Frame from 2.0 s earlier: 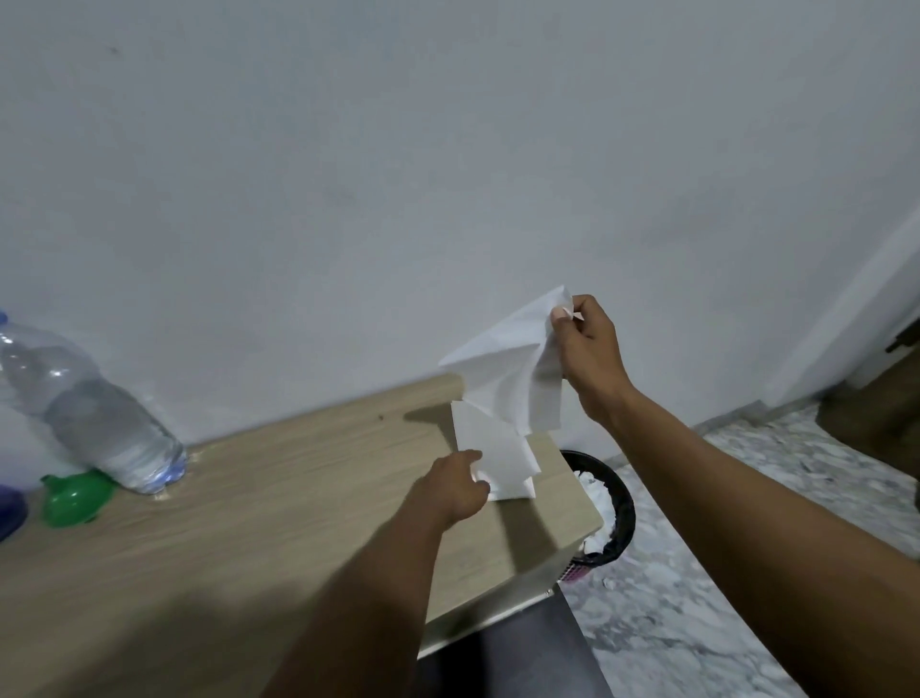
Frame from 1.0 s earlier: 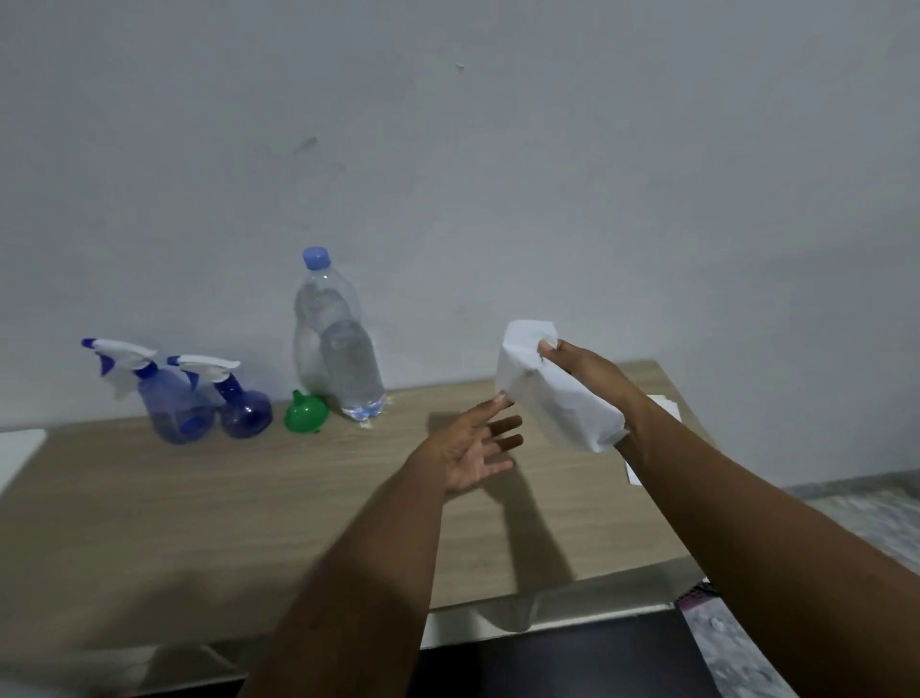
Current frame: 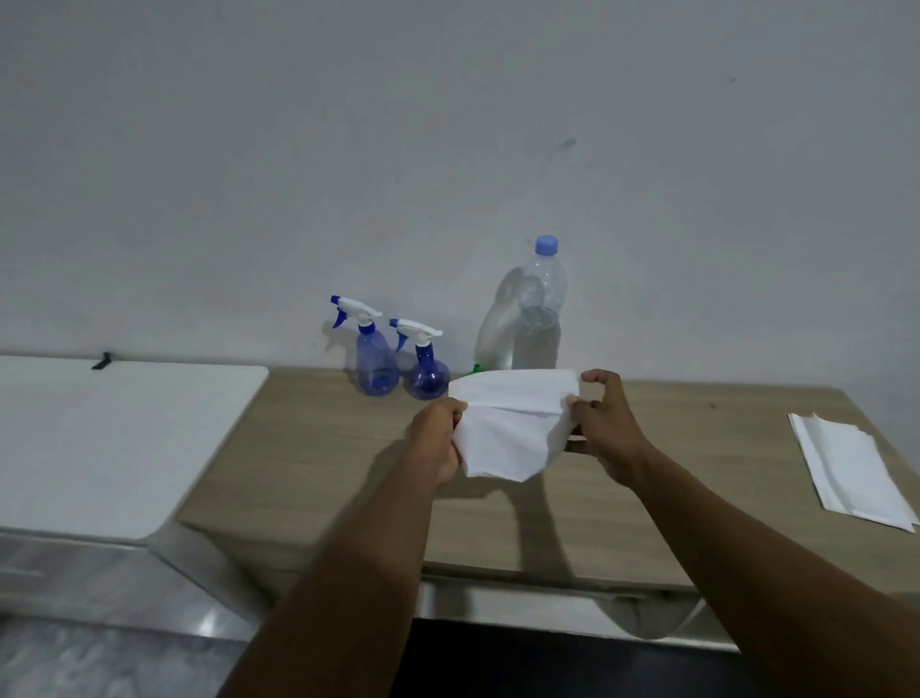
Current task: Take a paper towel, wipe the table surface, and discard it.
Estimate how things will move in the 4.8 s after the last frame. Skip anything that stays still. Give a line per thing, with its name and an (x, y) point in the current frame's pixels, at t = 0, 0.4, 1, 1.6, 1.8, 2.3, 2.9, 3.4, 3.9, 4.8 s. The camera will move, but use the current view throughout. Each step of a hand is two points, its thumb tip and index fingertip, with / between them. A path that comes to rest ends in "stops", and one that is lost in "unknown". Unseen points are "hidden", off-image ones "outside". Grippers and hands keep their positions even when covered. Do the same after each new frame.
white paper towel: (515, 420) (478, 458) (374, 439) (327, 434) (322, 433) (332, 462) (340, 428) (361, 423) (407, 421) (402, 475)
left hand: (469, 413)/(473, 410) (430, 432)/(426, 433) (339, 434)/(342, 421) (291, 416)/(294, 414) (289, 418)/(290, 416) (286, 443)/(293, 440) (300, 439)/(306, 422) (302, 453)/(300, 430) (319, 454)/(323, 434) (297, 462)/(298, 482)
right hand: (569, 400)/(581, 380) (522, 423)/(513, 425) (415, 416)/(420, 413) (360, 416)/(360, 413) (358, 418)/(354, 414) (355, 442)/(357, 442) (345, 461)/(363, 452) (324, 445)/(327, 420) (376, 435)/(396, 409) (359, 454)/(409, 452)

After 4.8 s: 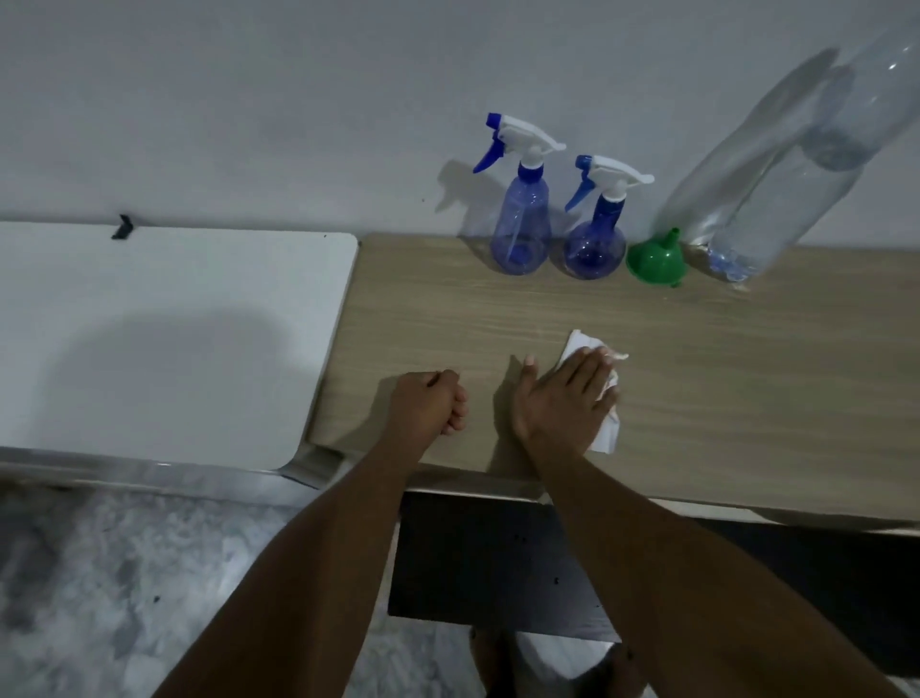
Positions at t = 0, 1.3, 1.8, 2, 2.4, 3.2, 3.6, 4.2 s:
white paper towel: (592, 386) (870, 482) (642, 454) (521, 431) (434, 441) outside outside outside
left hand: (453, 372)/(463, 399) (642, 503)/(660, 542) (429, 478)/(443, 502) (357, 478)/(367, 503) (378, 490)/(381, 508) outside/(894, 513) outside outside
right hand: (534, 360)/(589, 354) (796, 475)/(853, 467) (562, 428)/(637, 439) (457, 429)/(518, 411) (470, 473)/(445, 445) outside outside outside

